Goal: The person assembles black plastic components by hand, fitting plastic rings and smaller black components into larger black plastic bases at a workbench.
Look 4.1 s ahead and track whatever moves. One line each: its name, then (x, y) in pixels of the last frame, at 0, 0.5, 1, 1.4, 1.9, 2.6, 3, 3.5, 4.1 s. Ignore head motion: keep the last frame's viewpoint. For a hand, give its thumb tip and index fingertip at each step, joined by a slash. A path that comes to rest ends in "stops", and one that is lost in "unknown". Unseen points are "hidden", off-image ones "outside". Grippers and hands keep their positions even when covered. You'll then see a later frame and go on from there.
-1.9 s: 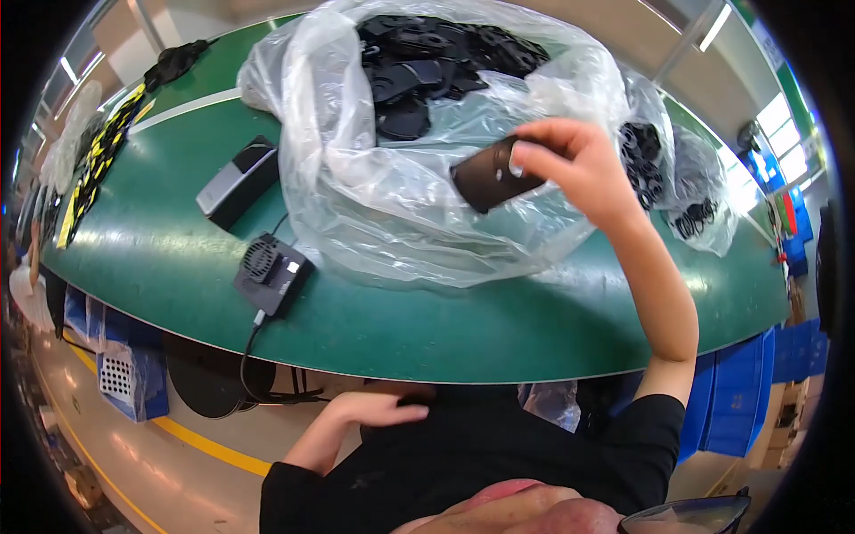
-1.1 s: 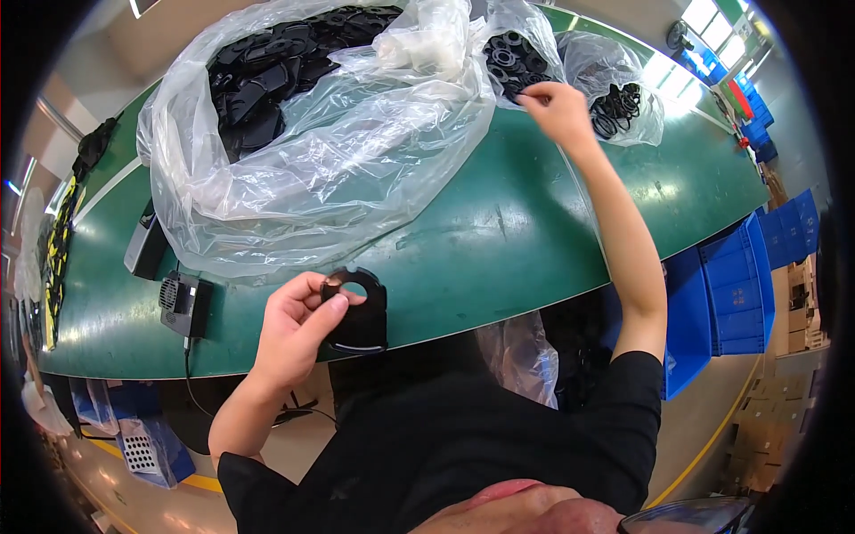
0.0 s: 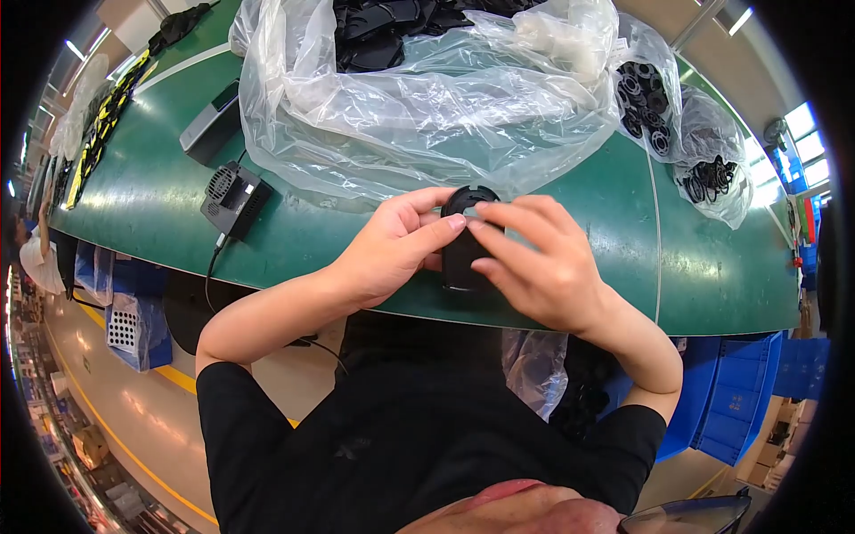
black plastic base with round hole: (465, 243) (480, 250) (488, 237) (485, 237) (469, 232) (455, 214) (451, 197) (440, 225) (451, 362)
flat black washer-shaped insert: (470, 204) (477, 215) (489, 209) (486, 204) (472, 204) (462, 184) (460, 172) (448, 199) (452, 341)
thin black plastic ring: hidden hidden hidden hidden (595, 198) (553, 207) (562, 186) (551, 197) (556, 224)
left hand: (460, 213)/(478, 199) (467, 222)/(480, 203) (476, 203)/(491, 202) (473, 201)/(486, 197) (456, 195)/(471, 190) (444, 180)/(462, 176) (441, 168)/(457, 168) (428, 200)/(446, 192) (436, 340)/(457, 323)
right hand: (493, 254)/(490, 218) (502, 220)/(496, 209) (695, 190)/(699, 190) (717, 181)/(716, 185) (613, 203)/(608, 184) (556, 200)/(569, 192) (541, 201)/(556, 194) (537, 211)/(556, 190) (542, 234)/(560, 200)

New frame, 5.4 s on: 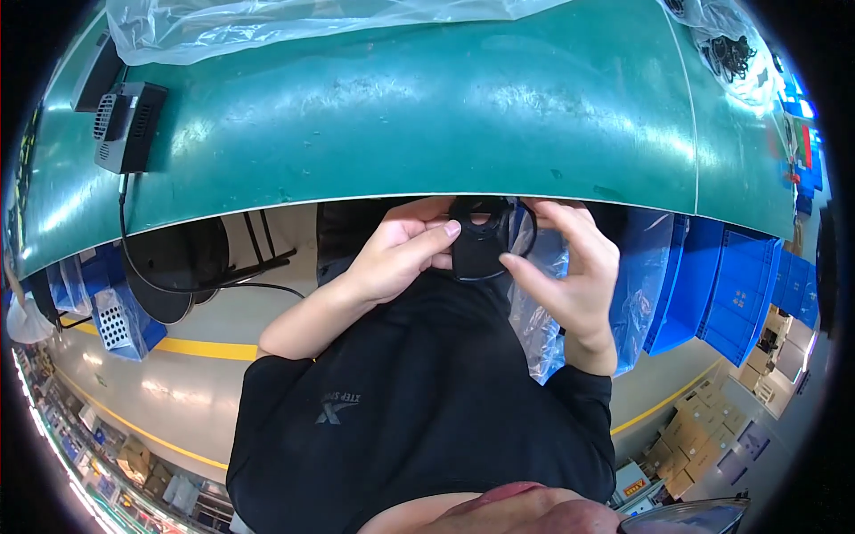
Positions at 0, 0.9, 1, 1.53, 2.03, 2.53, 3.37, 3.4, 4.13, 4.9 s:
black plastic base with round hole: (478, 242) (481, 255) (481, 255) (479, 264) (477, 271) (477, 276) (475, 260) (475, 261) (474, 252) (480, 259)
flat black washer-shaped insert: (480, 218) (487, 235) (487, 235) (484, 242) (484, 252) (482, 248) (480, 241) (480, 242) (478, 234) (483, 241)
thin black plastic ring: (512, 230) (488, 234) (487, 234) (484, 241) (485, 251) (483, 249) (483, 240) (483, 240) (498, 233) (485, 240)
left hand: (451, 219)/(473, 205) (461, 243)/(486, 219) (463, 244)/(484, 218) (467, 248)/(484, 230) (467, 256)/(476, 236) (466, 258)/(474, 246) (463, 244)/(477, 228) (463, 243)/(477, 228) (448, 231)/(467, 219) (448, 242)/(470, 222)
right hand: (513, 252)/(536, 200) (490, 259)/(509, 213) (488, 260)/(507, 214) (488, 259)/(506, 217) (495, 246)/(491, 224) (484, 245)/(484, 230) (491, 259)/(511, 215) (493, 262)/(518, 216) (488, 261)/(522, 212) (481, 264)/(508, 217)

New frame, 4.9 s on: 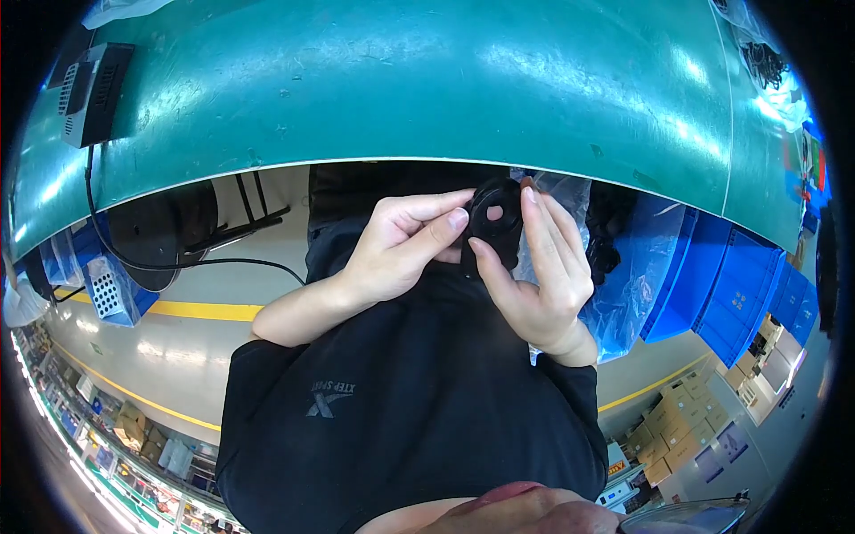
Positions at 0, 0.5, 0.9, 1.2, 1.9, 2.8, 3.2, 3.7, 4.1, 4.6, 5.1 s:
black plastic base with round hole: (489, 232) (486, 233) (482, 243) (480, 250) (484, 253) (479, 247) (476, 246) (473, 251) (475, 252) (523, 194) (533, 69)
flat black washer-shaped insert: (494, 212) (488, 216) (486, 225) hidden hidden hidden hidden hidden (482, 228) (536, 155) (547, 17)
thin black plastic ring: (497, 211) (489, 213) (490, 218) (491, 225) (493, 231) (488, 222) (485, 222) (481, 222) (482, 226) (540, 155) (556, 19)
left hand: (454, 210)/(480, 189) (467, 223)/(484, 193) (468, 229)/(477, 211) (466, 235)/(471, 215) (474, 240)/(473, 221) (463, 230)/(467, 212) (463, 225)/(467, 200) (456, 221)/(465, 200) (462, 234)/(472, 201) (488, 179)/(498, 110) (516, 31)/(538, 3)
right hand: (490, 238)/(527, 188) (487, 241)/(519, 195) (494, 219)/(505, 186) (497, 222)/(493, 202) (490, 231)/(491, 211) (484, 224)/(481, 199) (484, 221)/(484, 195) (481, 217)/(480, 197) (484, 212)/(481, 191) (558, 266)/(676, 178) (554, 77)/outside

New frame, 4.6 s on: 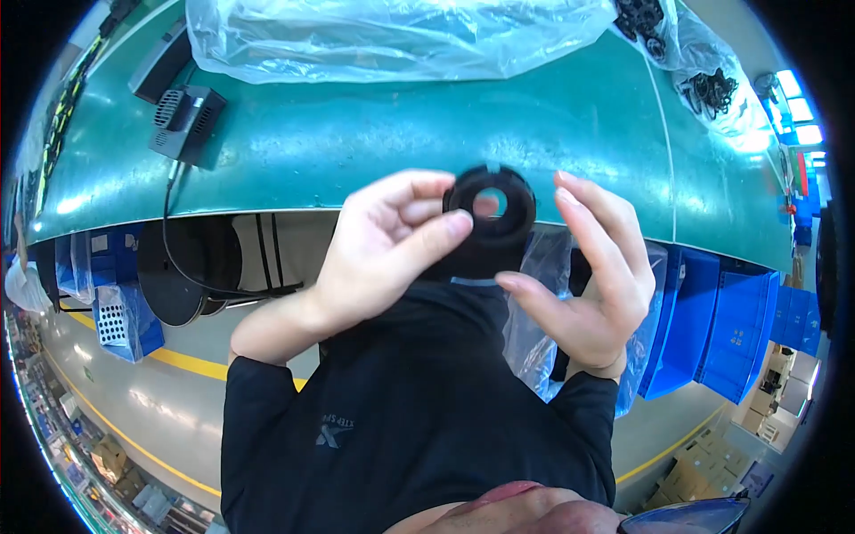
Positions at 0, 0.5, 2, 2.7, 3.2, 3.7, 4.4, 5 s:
black plastic base with round hole: (485, 230) (482, 152) (477, 141) (475, 140) (485, 173) (476, 179) (466, 141) (477, 155)
flat black washer-shaped insert: (490, 204) (488, 121) (483, 112) (480, 117) (487, 154) (480, 137) (471, 116) (481, 137)
thin black plastic ring: (493, 204) (493, 120) (497, 114) (483, 116) (488, 148) (484, 152) (471, 119) (486, 139)
left hand: (461, 218)/(468, 181) (470, 132)/(488, 111) (448, 116)/(478, 108) (451, 132)/(478, 116) (464, 159)/(477, 148) (460, 158)/(464, 148) (457, 143)/(465, 106) (464, 172)/(473, 130)
right hand: (512, 272)/(563, 191) (497, 155)/(520, 80) (508, 152)/(523, 61) (488, 149)/(500, 72) (489, 135)/(485, 115) (488, 147)/(481, 134) (494, 163)/(505, 89) (510, 169)/(522, 139)

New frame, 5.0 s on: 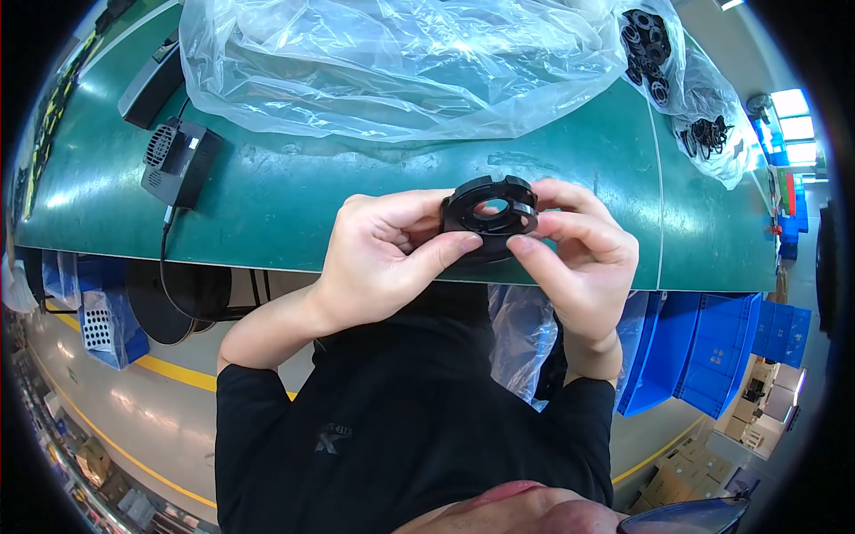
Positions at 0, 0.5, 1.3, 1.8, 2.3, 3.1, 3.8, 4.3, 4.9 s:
black plastic base with round hole: (485, 227) (482, 232) (486, 230) (484, 257) (480, 271) (488, 269) (496, 243) (498, 252) (492, 285)
flat black washer-shaped insert: (490, 208) (486, 215) (489, 209) (484, 231) hidden hidden (494, 217) (496, 226) (492, 262)
thin black plastic ring: (496, 211) (495, 221) (489, 208) (484, 226) (481, 231) (486, 234) (494, 217) (496, 226) (492, 262)
left hand: (472, 244)/(483, 200) (464, 249)/(477, 212) (460, 245)/(472, 173) (477, 237)/(484, 200) (473, 236)/(479, 213) (477, 236)/(487, 222) (471, 246)/(485, 208) (472, 246)/(485, 208) (473, 250)/(487, 250)
right hand: (515, 241)/(530, 215) (500, 242)/(521, 229) (524, 215)/(530, 180) (506, 238)/(516, 227) (495, 244)/(496, 223) (505, 232)/(498, 224) (508, 232)/(514, 178) (528, 230)/(522, 177) (514, 232)/(505, 205)

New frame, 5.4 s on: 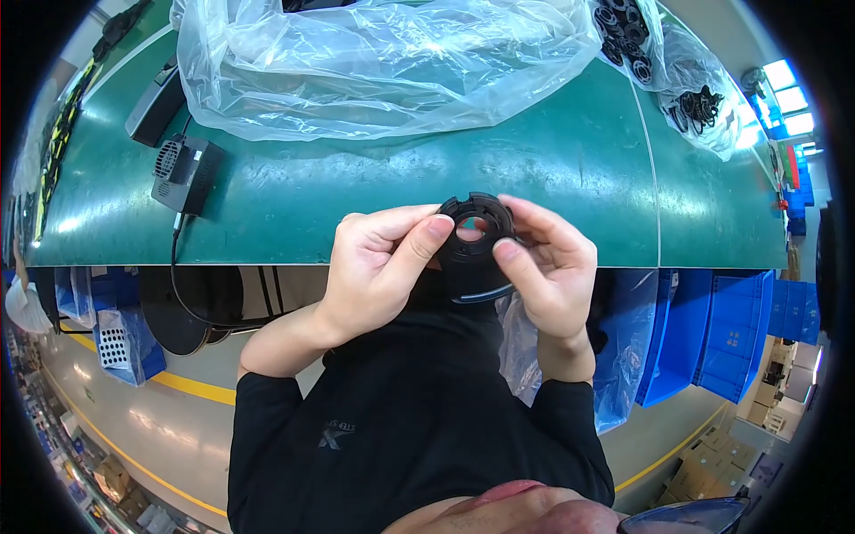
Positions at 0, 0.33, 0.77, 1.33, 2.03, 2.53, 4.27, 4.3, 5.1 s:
black plastic base with round hole: (476, 250) (512, 285) (576, 350) hidden hidden hidden hidden hidden hidden
flat black washer-shaped insert: (472, 228) (514, 275) (582, 343) hidden hidden hidden hidden hidden hidden
thin black plastic ring: (472, 228) (514, 275) (582, 343) hidden hidden hidden hidden hidden hidden
black plastic base with round hole: hidden hidden hidden hidden hidden outside (461, 181) (460, 191) (462, 208)
left hand: (445, 221)/(466, 217) (478, 282)/(502, 252) (458, 316)/(472, 305) unknown
right hand: (497, 240)/(499, 197) (538, 287)/(540, 257) (588, 352)/(586, 350) (610, 336)/(608, 329) outside outside (518, 227)/(515, 216) (513, 242)/(511, 232) (613, 55)/(616, 51)

